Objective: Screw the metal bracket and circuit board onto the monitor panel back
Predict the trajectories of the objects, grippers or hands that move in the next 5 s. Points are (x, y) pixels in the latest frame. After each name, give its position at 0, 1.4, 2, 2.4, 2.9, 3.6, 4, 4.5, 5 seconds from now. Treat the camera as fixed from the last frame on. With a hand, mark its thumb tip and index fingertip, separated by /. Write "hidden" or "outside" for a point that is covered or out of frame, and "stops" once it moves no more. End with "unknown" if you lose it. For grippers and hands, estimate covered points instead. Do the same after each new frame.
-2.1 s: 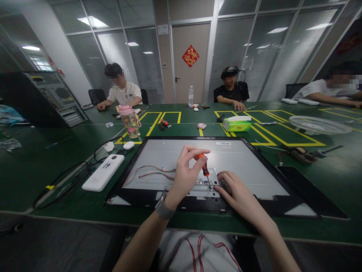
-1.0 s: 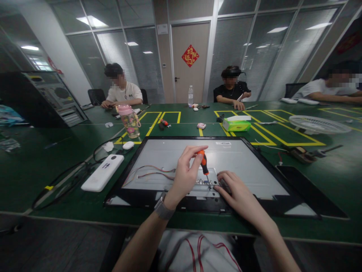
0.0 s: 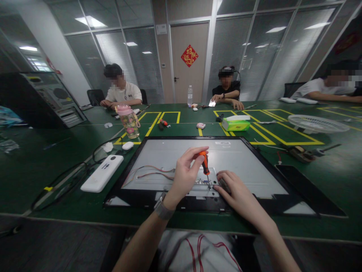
orange and black screwdriver: (205, 166) (203, 166) (204, 167) (201, 168) (202, 170) (206, 169) (202, 165) (188, 162) (190, 162)
left hand: (204, 156)/(209, 150) (197, 153)/(206, 145) (201, 155)/(207, 147) (201, 154)/(204, 146) (207, 159)/(204, 154) (207, 159)/(212, 152) (202, 157)/(200, 144) (194, 155)/(188, 146) (196, 157)/(193, 149)

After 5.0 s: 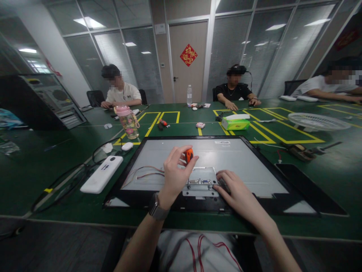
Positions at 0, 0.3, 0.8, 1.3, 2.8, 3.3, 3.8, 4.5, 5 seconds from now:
orange and black screwdriver: (189, 162) (177, 159) (165, 158) (166, 159) (166, 160) (167, 160) (167, 160) (168, 161) (181, 164)
left hand: (195, 157)/(192, 149) (180, 151)/(173, 142) (163, 146)/(154, 142) (165, 148)/(157, 142) (165, 147)/(156, 143) (165, 148)/(156, 143) (165, 147)/(156, 143) (167, 148)/(159, 143) (186, 156)/(179, 147)
right hand: (216, 184)/(216, 183) (217, 183)/(218, 180) (192, 186)/(190, 191) (190, 189)/(187, 190) unknown

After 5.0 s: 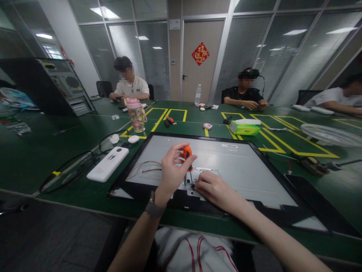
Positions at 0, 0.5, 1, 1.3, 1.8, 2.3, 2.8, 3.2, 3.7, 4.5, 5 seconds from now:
left hand: (195, 156)/(188, 146) (197, 158)/(191, 148) (195, 159)/(193, 149) (195, 158)/(194, 154) (188, 151)/(192, 148) (190, 155)/(194, 147) (190, 154)/(193, 153) (189, 153)/(195, 149) (185, 151)/(192, 148) (186, 151)/(190, 150) (191, 153)/(190, 150)
right hand: (196, 186)/(196, 191) (196, 186)/(197, 192) (229, 179)/(227, 180) (225, 185)/(223, 180) (222, 188)/(220, 185) stops

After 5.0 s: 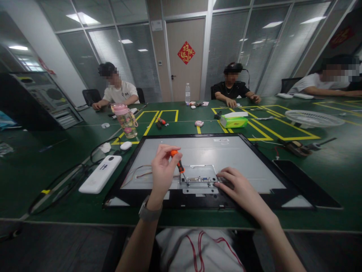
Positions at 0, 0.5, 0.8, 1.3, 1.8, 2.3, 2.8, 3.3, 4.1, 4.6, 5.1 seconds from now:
left hand: (181, 152)/(180, 150) (179, 153)/(184, 152) (177, 152)/(184, 149) (172, 151)/(181, 150) (173, 150)/(181, 147) (176, 152)/(182, 147) (175, 151)/(181, 146) (176, 152)/(181, 147) (177, 152)/(180, 142) (181, 153)/(184, 149) (181, 153)/(182, 150)

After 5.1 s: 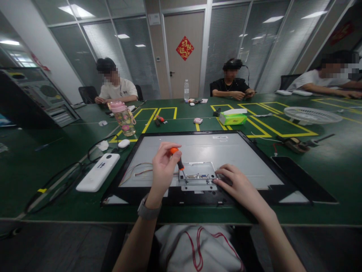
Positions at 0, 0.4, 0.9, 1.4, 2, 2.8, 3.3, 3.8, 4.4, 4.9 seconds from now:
left hand: (179, 150)/(180, 147) (179, 151)/(181, 148) (179, 150)/(180, 148) (170, 147)/(179, 145) (172, 148)/(179, 144) (173, 149)/(181, 147) (177, 150)/(181, 147) (174, 149)/(181, 144) (177, 150)/(183, 143) (180, 152)/(183, 142)

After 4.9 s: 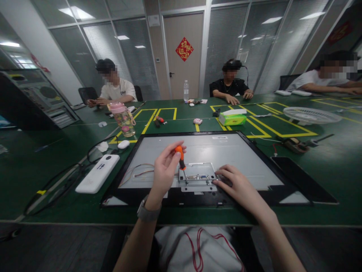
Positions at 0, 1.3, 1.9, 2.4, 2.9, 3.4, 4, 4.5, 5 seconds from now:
left hand: (180, 153)/(183, 143) (174, 150)/(178, 144) (179, 154)/(181, 144) (178, 152)/(178, 146) (178, 153)/(179, 146) (176, 152)/(180, 148) (175, 151)/(179, 150) (182, 153)/(183, 148) (176, 150)/(184, 146)

